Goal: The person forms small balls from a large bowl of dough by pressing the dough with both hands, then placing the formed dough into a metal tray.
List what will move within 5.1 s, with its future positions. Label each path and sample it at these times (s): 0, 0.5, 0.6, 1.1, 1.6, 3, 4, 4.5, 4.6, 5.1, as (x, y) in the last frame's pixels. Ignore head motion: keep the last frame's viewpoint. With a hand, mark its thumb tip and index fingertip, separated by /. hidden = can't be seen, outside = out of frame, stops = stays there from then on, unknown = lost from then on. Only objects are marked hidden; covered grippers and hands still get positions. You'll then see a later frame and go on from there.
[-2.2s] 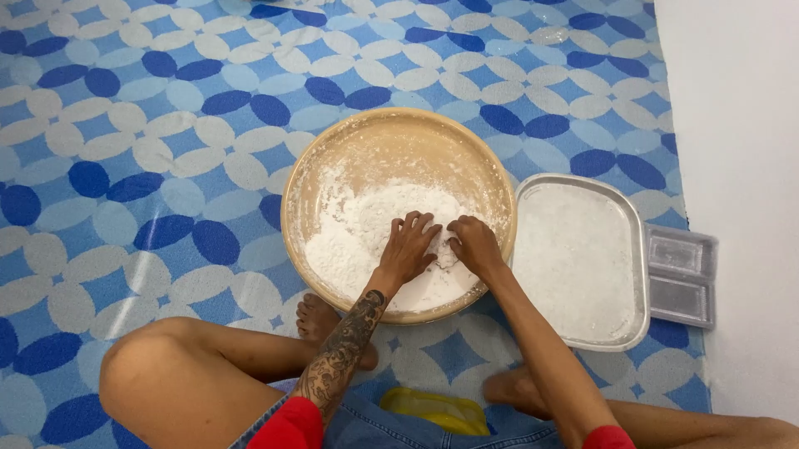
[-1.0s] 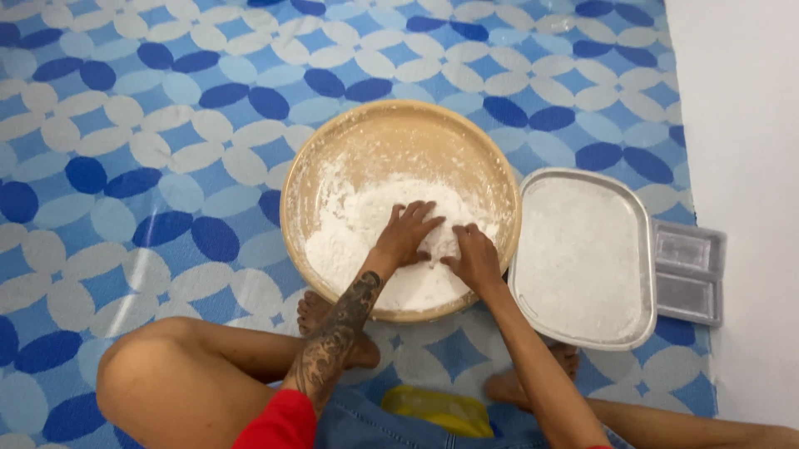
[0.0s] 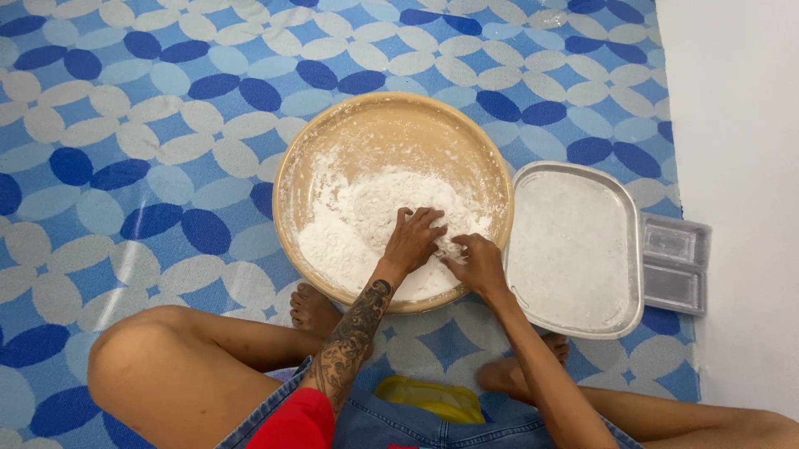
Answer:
small white dough ball: hidden (460, 250) (459, 249) (459, 252) (459, 253) (452, 253) (426, 265) (419, 264) stops
left hand: (434, 248)/(444, 233) (435, 245)/(445, 232) (435, 245)/(445, 233) (435, 245)/(445, 232) (434, 245)/(444, 232) (427, 231)/(438, 215) (390, 271)/(390, 251) (398, 273)/(401, 256) (399, 271)/(402, 254) (402, 273)/(407, 258)
right hand: (446, 261)/(453, 242) (455, 253)/(454, 244) (455, 252)/(452, 242) (457, 258)/(455, 249) (449, 251)/(454, 249) (442, 263)/(446, 243) (428, 270)/(423, 268) stops

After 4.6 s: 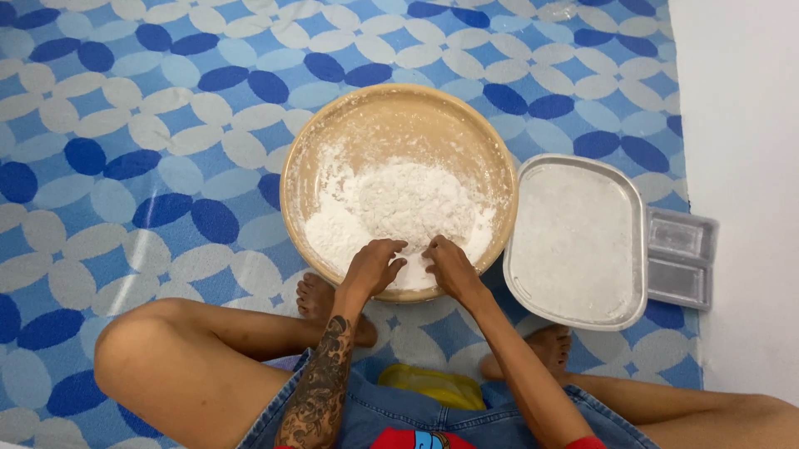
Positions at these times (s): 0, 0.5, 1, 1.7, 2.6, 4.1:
small white dough ball: (422, 258) (423, 257) (418, 257) (440, 240) (444, 233) (457, 201)
left hand: (402, 261)/(405, 245) (405, 263)/(410, 249) (410, 264)/(416, 251) (432, 241)/(433, 235) (443, 236)/(441, 226) (456, 208)/(452, 195)
right hand: (428, 269)/(425, 260) (430, 265)/(426, 254) (424, 265)/(425, 265) (440, 243)/(450, 228) (444, 230)/(453, 222) (454, 209)/(463, 195)

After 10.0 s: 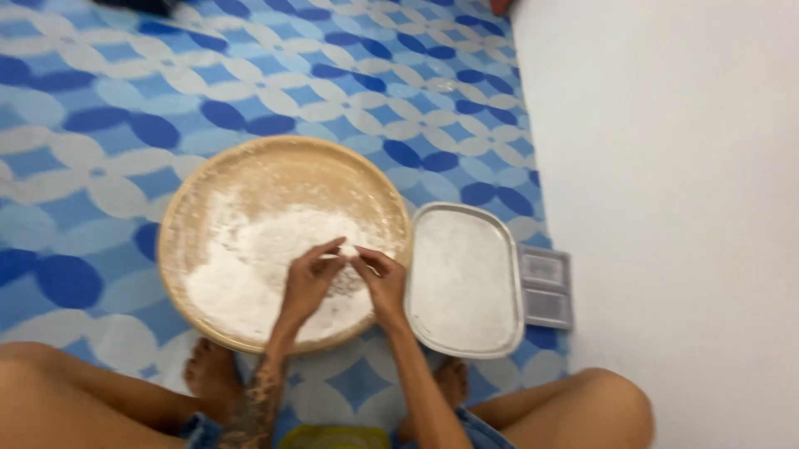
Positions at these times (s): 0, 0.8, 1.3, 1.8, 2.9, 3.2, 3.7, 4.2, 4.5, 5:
small white dough ball: (348, 251) (356, 253) (359, 250) (359, 251) (364, 255) (366, 255) (364, 250) (362, 247) (361, 252) (366, 252)
left hand: (345, 262)/(343, 240) (358, 264)/(353, 246) (357, 258)/(355, 244) (357, 257)/(355, 243) (363, 258)/(359, 248) (365, 259)/(362, 252) (362, 259)/(358, 245) (356, 257)/(356, 238) (358, 256)/(357, 244) (362, 258)/(360, 246)
right hand: (351, 260)/(357, 249) (361, 256)/(370, 246) (360, 253)/(370, 243) (358, 251)/(364, 244) (365, 257)/(373, 248) (361, 258)/(370, 247) (363, 256)/(374, 247) (361, 256)/(372, 246) (359, 256)/(368, 243) (366, 254)/(375, 248)

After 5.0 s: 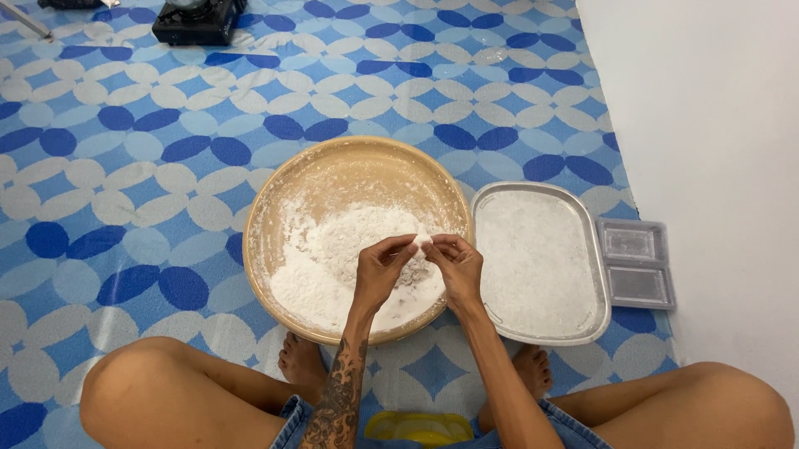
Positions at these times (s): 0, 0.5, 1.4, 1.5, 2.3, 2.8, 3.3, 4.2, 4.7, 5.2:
small white dough ball: (422, 241) (416, 238) (485, 221) (496, 216) (500, 204) stops
left hand: (419, 247)/(416, 236) (416, 248)/(408, 229) (483, 218)/(481, 208) (485, 216)/(490, 206) (494, 218)/(492, 191) (489, 210)/(488, 192) (398, 237)/(405, 225) (405, 272)/(409, 244) (421, 274)/(421, 235) (420, 272)/(420, 235)
right hand: (423, 243)/(431, 235) (415, 246)/(423, 234) (485, 222)/(493, 219) (497, 217)/(503, 214) (499, 224)/(508, 206) (503, 216)/(508, 200) (432, 245)/(431, 232) (423, 265)/(438, 252) (422, 245)/(433, 240) (430, 248)/(435, 239)

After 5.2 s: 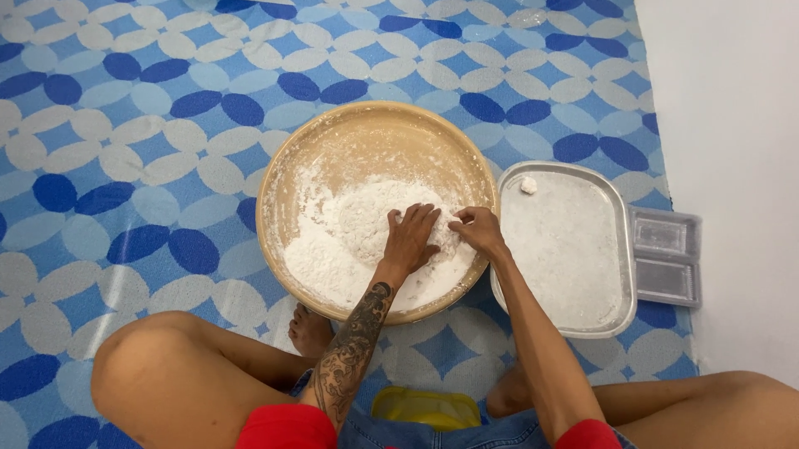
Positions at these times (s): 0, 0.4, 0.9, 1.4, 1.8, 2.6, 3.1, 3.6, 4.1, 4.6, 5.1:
small white dough piece: hidden hidden hidden hidden hidden hidden (460, 235) (462, 236) (466, 235) (480, 226) (460, 241)
left hand: (435, 249)/(438, 211) (435, 248)/(442, 217) (435, 250)/(445, 221) (436, 250)/(441, 222) (436, 249)/(441, 225) (438, 251)/(441, 218) (448, 249)/(450, 227) (446, 247)/(447, 229) (445, 247)/(445, 228) (445, 245)/(446, 226) (429, 222)/(435, 192)
right hand: (447, 225)/(452, 216) (460, 232)/(459, 211) (448, 241)/(449, 224) (445, 229)/(449, 219) (461, 240)/(465, 230) (456, 245)/(447, 213) (448, 244)/(449, 230) (452, 242)/(458, 229) (451, 240)/(458, 229) (473, 236)/(473, 223) (449, 253)/(448, 232)

